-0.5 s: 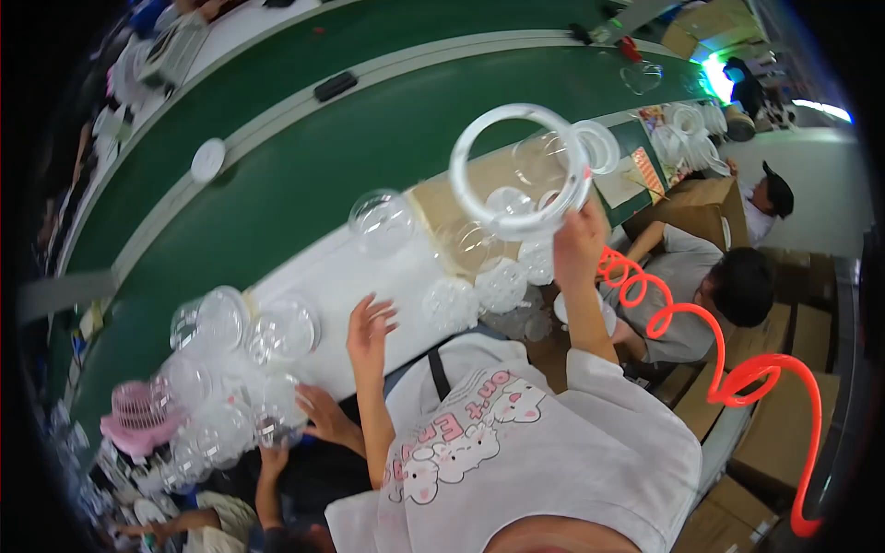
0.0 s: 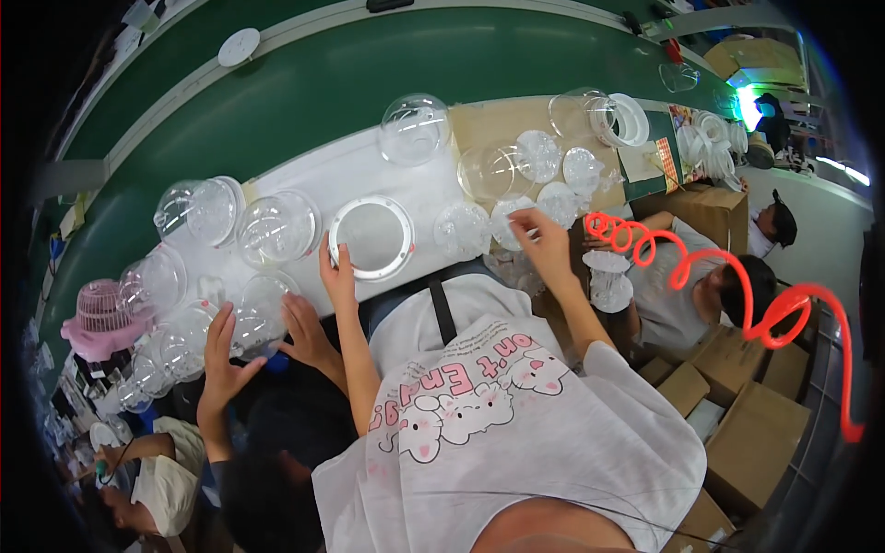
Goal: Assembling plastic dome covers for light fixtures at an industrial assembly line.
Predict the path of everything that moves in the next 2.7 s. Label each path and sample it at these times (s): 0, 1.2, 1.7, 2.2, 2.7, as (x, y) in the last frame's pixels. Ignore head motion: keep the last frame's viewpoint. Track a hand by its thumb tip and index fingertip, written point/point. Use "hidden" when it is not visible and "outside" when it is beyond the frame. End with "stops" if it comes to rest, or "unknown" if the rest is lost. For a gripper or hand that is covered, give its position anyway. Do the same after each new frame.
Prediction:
clear textured plastic insert with round base: (462, 229) (417, 244) (402, 216) (394, 228) (405, 223)
left hand: (345, 243)/(333, 230) (371, 215)/(409, 212) (347, 244)/(383, 220) (370, 247)/(368, 216) (347, 238)/(383, 220)
right hand: (507, 233)/(509, 220) (424, 240)/(417, 210) (416, 210)/(419, 198) (409, 203)/(410, 207) (410, 203)/(404, 191)

